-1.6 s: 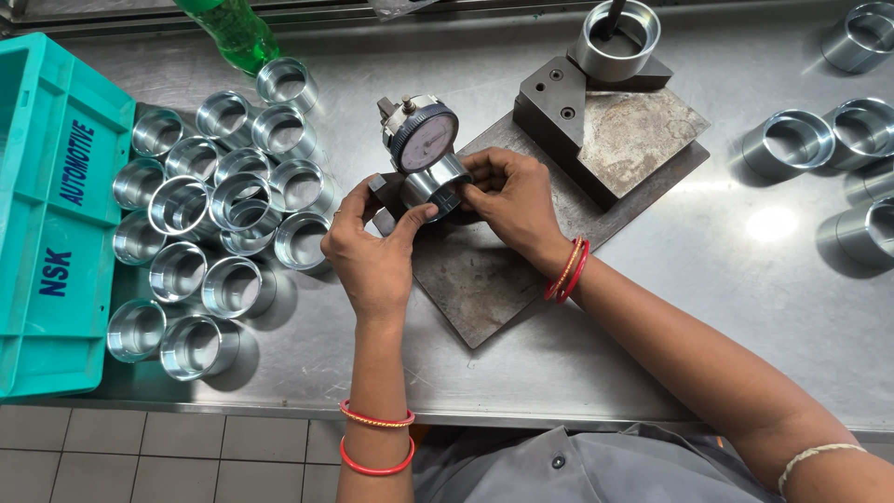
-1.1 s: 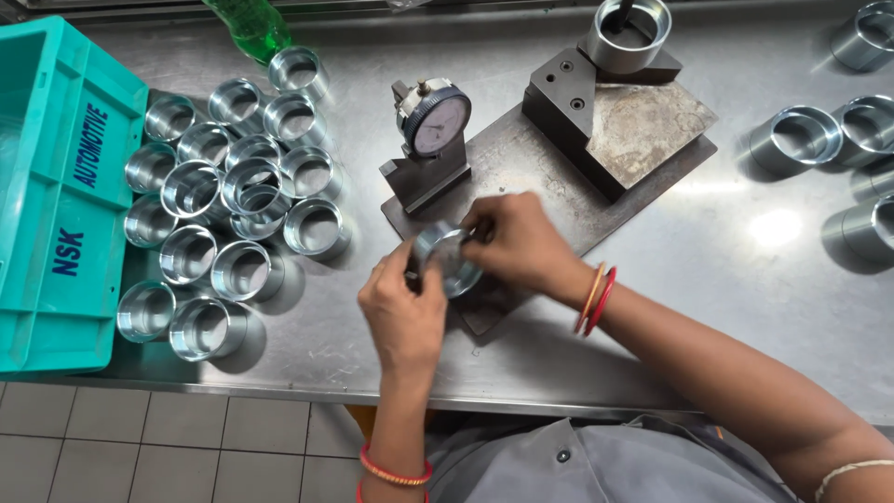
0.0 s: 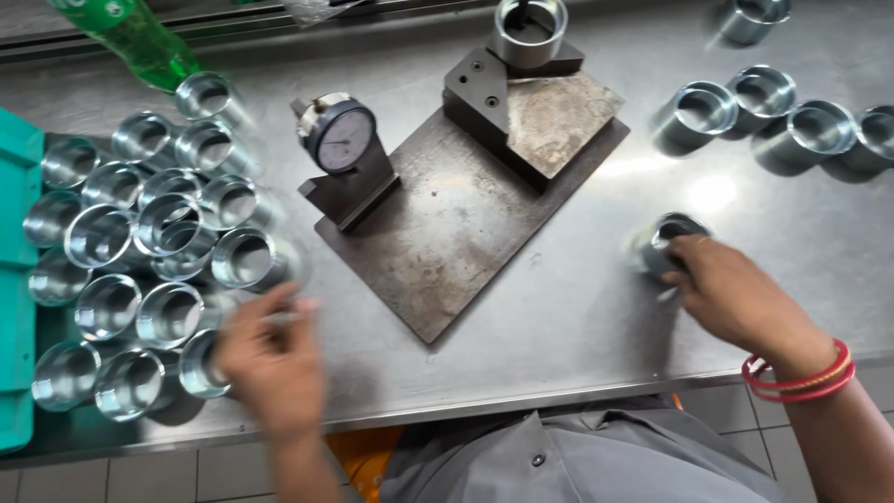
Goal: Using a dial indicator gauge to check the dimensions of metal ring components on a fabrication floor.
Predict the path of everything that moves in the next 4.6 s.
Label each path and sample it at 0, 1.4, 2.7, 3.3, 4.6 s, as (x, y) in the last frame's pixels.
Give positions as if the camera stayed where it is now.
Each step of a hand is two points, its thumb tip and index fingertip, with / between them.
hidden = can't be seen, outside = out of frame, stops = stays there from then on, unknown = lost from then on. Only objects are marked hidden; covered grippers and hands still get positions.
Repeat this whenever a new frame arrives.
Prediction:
shiny steel ring: (670, 247) (328, 217) (347, 198) (349, 196) (378, 205)
left hand: (311, 304)/(296, 289) (337, 241)/(297, 218) (361, 213)/(313, 204) (362, 208)/(315, 208) (344, 227)/(266, 221)
right hand: (679, 275)/(679, 249) (376, 210)/(367, 196) (388, 202)/(382, 196) (392, 192)/(385, 185) (401, 188)/(399, 181)

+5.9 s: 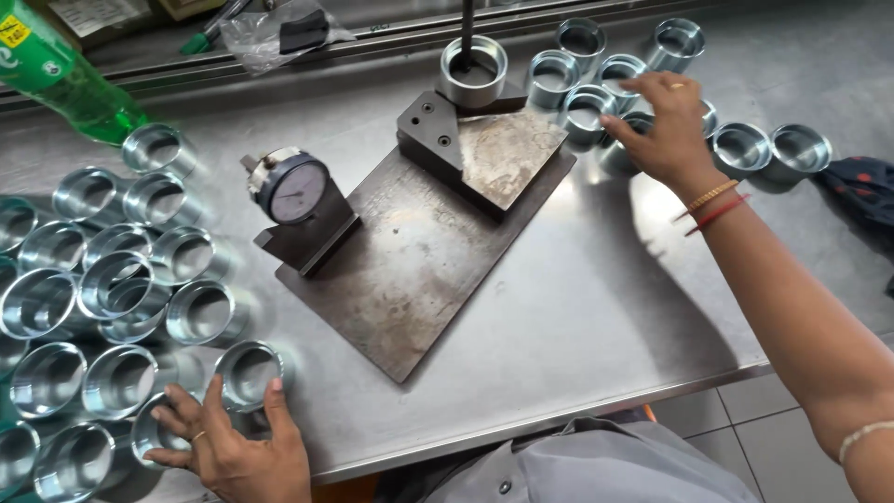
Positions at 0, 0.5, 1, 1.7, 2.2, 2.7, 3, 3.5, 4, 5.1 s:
shiny steel ring: (588, 112) (588, 112) (634, 143) (634, 199) (518, 294) (320, 285) (302, 274) (302, 264) (310, 252) (317, 245)
shiny steel ring: (631, 140) (631, 140) (689, 180) (721, 232) (707, 274) stops
shiny steel ring: (552, 78) (552, 78) (597, 108) (615, 160) (644, 245) stops
shiny steel ring: (580, 43) (580, 43) (631, 73) (645, 143) stops
shiny steel ring: (622, 78) hidden hidden (694, 158) (681, 188) stops
shiny steel ring: (697, 120) (697, 120) (725, 138) (742, 213) stops
shiny steel ring: (738, 151) (738, 151) (777, 172) (803, 215) stops
left hand: (275, 383)/(217, 385) (288, 386)/(249, 387) (292, 380)/(260, 388) (296, 377)/(267, 385) (441, 356)/(417, 307) (320, 315)/(286, 285) (300, 303)/(270, 279) (311, 290)/(250, 256) (319, 272)/(262, 249) (325, 258)/(276, 252)
right hand: (606, 120)/(626, 89) (561, 128)/(562, 98) (612, 167)/(611, 128) (614, 218)/(618, 182) (527, 320)/(530, 302) (358, 278)/(333, 247) (339, 262)/(335, 246) (339, 249)/(340, 242) (343, 244)/(346, 244) (352, 236)/(348, 228)

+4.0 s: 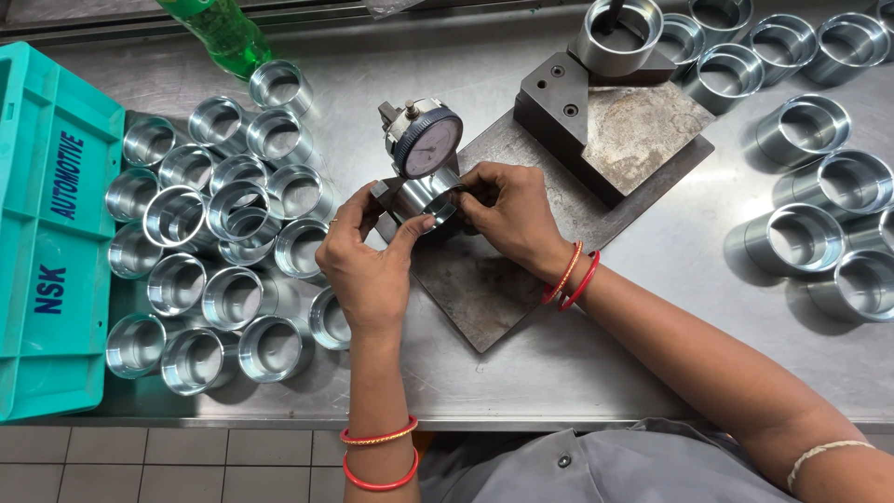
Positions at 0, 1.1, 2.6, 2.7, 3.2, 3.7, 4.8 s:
shiny steel ring: (429, 196) (435, 191) (375, 359) stops
shiny steel ring: (724, 77) (724, 77) (724, 77) (724, 77) (722, 72) (644, 181) (415, 215)
left hand: (436, 217)/(385, 187) (444, 204)/(396, 192) (310, 310)/(275, 289) (307, 313)/(277, 297) (323, 297)/(309, 281) (522, 295)/(489, 228) (402, 250)/(379, 220)
right hand: (455, 194)/(457, 194) (465, 187)/(462, 179) (434, 324)/(438, 309) (531, 254)/(514, 244) (719, 109)/(717, 88) (673, 206)/(649, 173) (446, 209)/(447, 204)

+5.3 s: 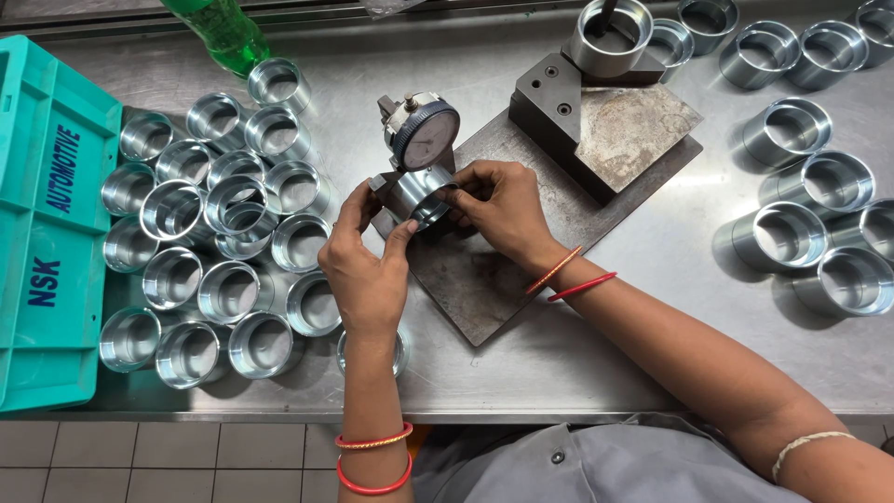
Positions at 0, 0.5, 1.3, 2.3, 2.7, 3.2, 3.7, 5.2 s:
shiny steel ring: (370, 352) (370, 352) (370, 352) (370, 352) (370, 352) (345, 359) (338, 366) (332, 373)
shiny steel ring: (423, 196) (429, 189) (438, 184) (438, 183) (452, 196) (434, 371) (409, 357) (409, 357)
shiny steel ring: (666, 46) (666, 46) (666, 46) (666, 46) (666, 46) (666, 46) (666, 46) (436, 227)
left hand: (416, 224)/(371, 184) (425, 212)/(377, 181) (433, 205)/(388, 184) (437, 200)/(388, 189) (448, 248)/(358, 209) (378, 336)/(332, 301) (392, 352)/(337, 315) (440, 255)/(407, 219)
right hand: (446, 193)/(446, 190) (458, 187)/(457, 185) (460, 185)/(459, 183) (461, 179)/(458, 175) (481, 179)/(478, 170) (449, 351)/(460, 339) (600, 200)/(584, 185) (479, 222)/(450, 188)

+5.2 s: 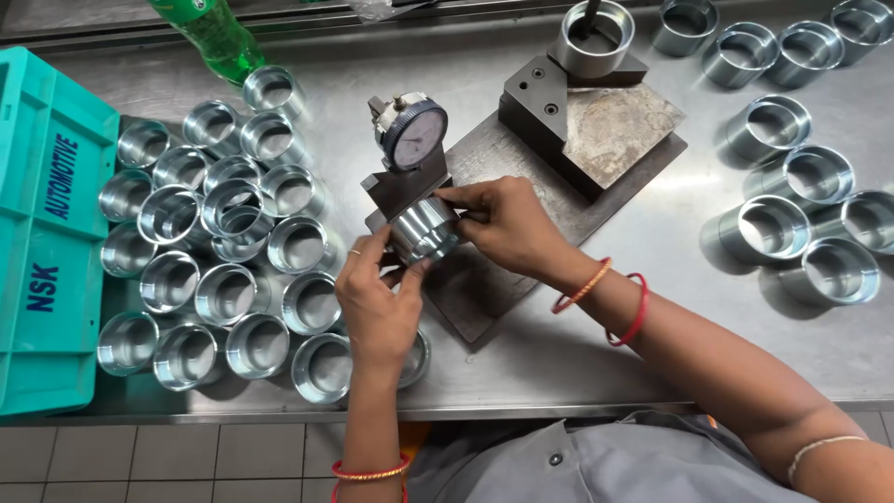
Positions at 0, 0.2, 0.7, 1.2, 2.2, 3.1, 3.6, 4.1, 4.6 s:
shiny steel ring: (423, 231) (408, 221) (405, 210) (415, 205) (422, 196) (539, 294) (588, 315) (588, 315) (598, 306)
left hand: (427, 257)/(394, 223) (411, 252)/(381, 219) (407, 245)/(373, 197) (415, 230)/(372, 199) (426, 215)/(379, 201) (405, 268)/(358, 248) (415, 282)/(400, 276) (572, 275)/(555, 249) (661, 274)/(647, 246)
right hand: (464, 225)/(436, 193) (442, 211)/(428, 194) (440, 206)/(433, 197) (443, 206)/(439, 202) (446, 204)/(442, 200) (549, 265)/(559, 259) (625, 142)/(606, 98) (755, 27)/(723, 24) outside

